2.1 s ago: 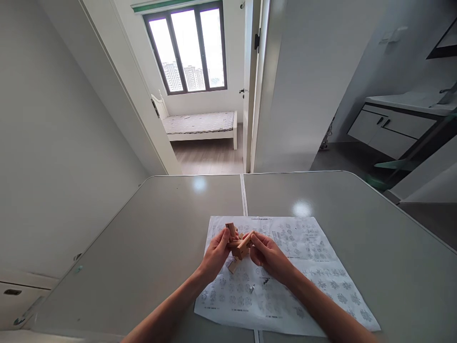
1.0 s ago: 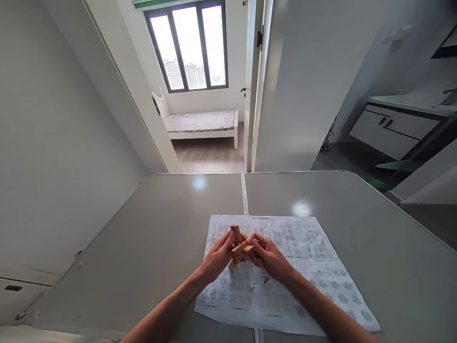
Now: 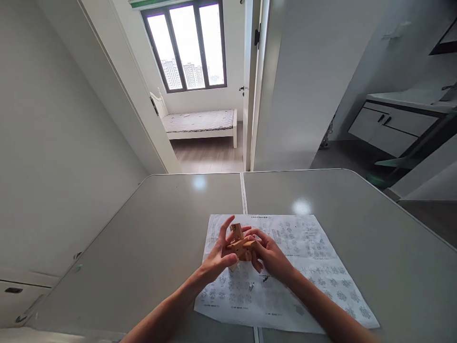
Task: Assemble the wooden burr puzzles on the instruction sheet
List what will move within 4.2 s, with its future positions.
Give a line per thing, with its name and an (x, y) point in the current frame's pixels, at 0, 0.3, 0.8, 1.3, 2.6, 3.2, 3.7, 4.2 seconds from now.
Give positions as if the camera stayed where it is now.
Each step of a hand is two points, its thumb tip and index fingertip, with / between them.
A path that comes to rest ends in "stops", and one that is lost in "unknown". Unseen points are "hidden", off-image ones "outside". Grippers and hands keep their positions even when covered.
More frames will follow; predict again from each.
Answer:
reddish-brown wooden burr puzzle: (241, 245) (242, 245) (243, 245) (240, 246) (296, 214) (300, 216) stops
light notched wooden puzzle piece: hidden hidden hidden hidden (240, 242) (234, 243) (240, 245) (252, 231)
light notched wooden puzzle piece: (232, 263) (232, 263) (232, 263) (232, 263) (232, 263) (232, 263) (238, 251) (242, 242)
left hand: (235, 257)/(236, 217) (239, 254)/(240, 222) (241, 258)/(243, 222) (248, 257)/(243, 228) (234, 235)/(236, 228) (229, 237)/(238, 232) (226, 233)/(233, 228) (237, 239)/(236, 240)
right hand: (250, 237)/(245, 241) (251, 237)/(241, 240) (248, 237)/(238, 242) (248, 240)/(239, 241) (291, 213)/(289, 215) (239, 265)/(233, 258) (242, 249)/(242, 244) (258, 225)/(247, 238)

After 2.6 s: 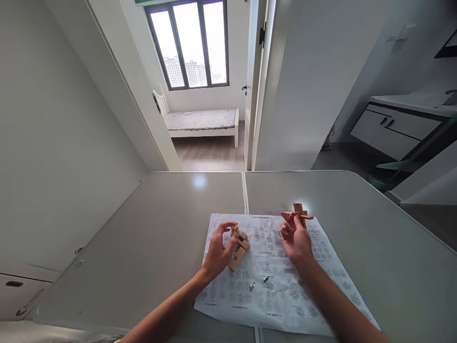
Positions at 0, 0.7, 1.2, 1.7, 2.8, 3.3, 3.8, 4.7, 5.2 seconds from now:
light notched wooden puzzle piece: (241, 241) (235, 242) (242, 244) (254, 230) (252, 231) (252, 228) (251, 229) (247, 233) (248, 232)
light notched wooden puzzle piece: (236, 259) (236, 259) (241, 249) (244, 241) (242, 250) (242, 250) (242, 250) (242, 243) (245, 239)
left hand: (235, 234)/(237, 227) (231, 235)/(240, 231) (228, 231)/(234, 227) (238, 238)/(237, 239) (242, 241)/(236, 241) (240, 239)/(235, 240) (231, 228)/(233, 230) (229, 222)/(232, 225) (233, 226)/(238, 229)
right hand: (293, 213)/(291, 216) (240, 263)/(234, 256) (244, 247)/(243, 243) (260, 225)/(249, 237) (251, 233)/(251, 230) (252, 231)/(251, 231) (253, 232)/(251, 230) (246, 246)/(243, 248) (246, 243)/(245, 239)

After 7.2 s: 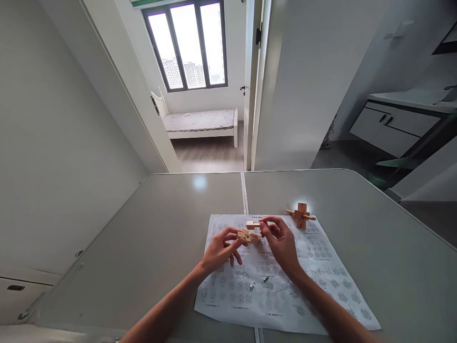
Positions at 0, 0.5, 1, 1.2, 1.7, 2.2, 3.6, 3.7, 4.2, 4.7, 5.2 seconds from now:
light notched wooden puzzle piece: (243, 235) (243, 231) (242, 231) (242, 231) (244, 231) (243, 232) (244, 233) (244, 233) (245, 233) (238, 225) (233, 231)
light notched wooden puzzle piece: (253, 225) (249, 229) (250, 230) (248, 230) (250, 233) (250, 231) (247, 235) (247, 235) (247, 236) (249, 236) (251, 236)
light notched wooden puzzle piece: (249, 237) (245, 234) (244, 235) (244, 236) (245, 237) (246, 235) (240, 236) (240, 236) (241, 236) (238, 229) (238, 233)
left hand: (244, 239)/(242, 239) (244, 238)/(236, 239) (244, 239)/(237, 239) (244, 242)/(238, 239) (245, 245)/(242, 240) (240, 235)/(238, 230) (241, 236)/(242, 233) (240, 236)/(241, 233) (241, 237)/(243, 233) (235, 230)/(235, 224) (229, 225)/(238, 226)
right hand: (262, 224)/(262, 224) (255, 233)/(253, 227) (249, 235)/(253, 231) (250, 234)/(253, 229) (252, 234)/(246, 238) (247, 238)/(244, 235) (246, 241)/(235, 237) (246, 240)/(235, 238) (244, 244)/(235, 237) (254, 229)/(250, 234) (250, 239)/(248, 237)

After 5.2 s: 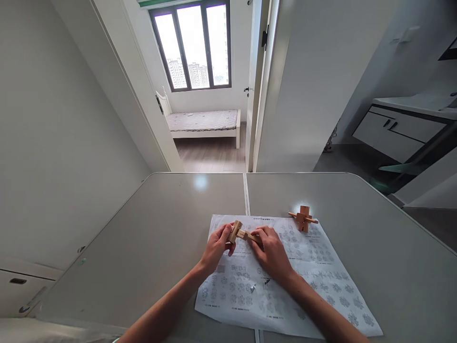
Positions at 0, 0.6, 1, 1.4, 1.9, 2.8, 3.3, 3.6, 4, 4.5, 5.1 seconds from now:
light notched wooden puzzle piece: (235, 232) (236, 228) (239, 230) (240, 233) (243, 237) (242, 241) stops
light notched wooden puzzle piece: (253, 237) (256, 230) (252, 237) (249, 237) (248, 240) (248, 240) (247, 241) stops
light notched wooden puzzle piece: (240, 233) (239, 233) (242, 237) (241, 239) (244, 242) (245, 245) (245, 247) (245, 248) (245, 251) (246, 246) (244, 247)
left hand: (232, 225)/(240, 227) (238, 231)/(239, 222) (238, 235)/(240, 225) (238, 236)/(239, 226) (242, 241)/(243, 227) (250, 258)/(247, 233) (252, 260)/(248, 234) (252, 262)/(248, 235) (255, 263)/(250, 237) (252, 260)/(248, 236) (250, 259)/(250, 238)
right hand: (251, 239)/(250, 238) (259, 227)/(252, 230) (253, 231)/(253, 252) (251, 236)/(251, 247) (253, 235)/(253, 240) (249, 240)/(254, 243) (251, 243)/(253, 245) (251, 245)/(253, 247) (250, 248)/(250, 250) (256, 236)/(251, 237) (251, 243)/(249, 253)

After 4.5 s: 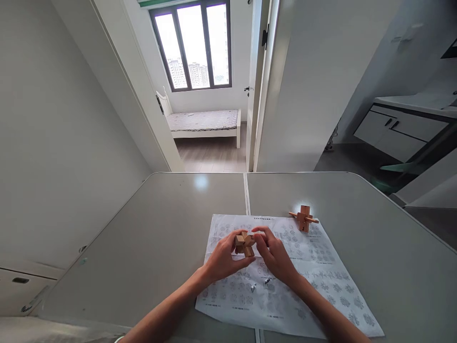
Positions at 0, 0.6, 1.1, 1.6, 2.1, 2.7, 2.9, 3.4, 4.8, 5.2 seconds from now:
light notched wooden puzzle piece: (243, 242) (241, 242) (241, 246) (242, 249) (272, 216) (286, 222) stops
light notched wooden puzzle piece: (247, 242) (245, 243) (246, 246) (248, 249) (275, 217) (289, 221) stops
light notched wooden puzzle piece: (246, 246) (244, 247) (246, 250) (246, 252) (272, 218) (286, 224) stops
left hand: (252, 259)/(248, 235) (250, 259)/(250, 238) (253, 263)/(251, 238) (249, 264)/(249, 233) (242, 244)/(240, 222) (240, 244)/(244, 234) (238, 246)/(246, 244) (234, 254)/(245, 249) stops
right hand: (256, 236)/(251, 236) (252, 242)/(249, 252) (252, 243)/(257, 259) (252, 242)/(268, 264) (271, 220)/(267, 228) (253, 233)/(254, 243) (242, 250)/(246, 260) (243, 256)/(244, 264) stops

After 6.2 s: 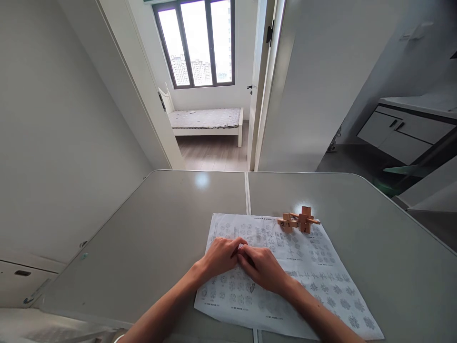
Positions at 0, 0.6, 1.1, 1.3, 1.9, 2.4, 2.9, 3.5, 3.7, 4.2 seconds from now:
reddish-brown wooden burr puzzle: (306, 219) (306, 219) (306, 219) (306, 219) (306, 219) (306, 219) (306, 219) (305, 215) (304, 213) (301, 208)
right hand: (242, 256)/(244, 265) (242, 257)/(243, 266) (242, 257)/(244, 266) (242, 256)/(244, 265) (243, 248)/(247, 260) (310, 210)/(301, 224) (316, 212)/(315, 211) (309, 217)/(310, 217) (308, 217)/(311, 216) (303, 215)/(305, 210)

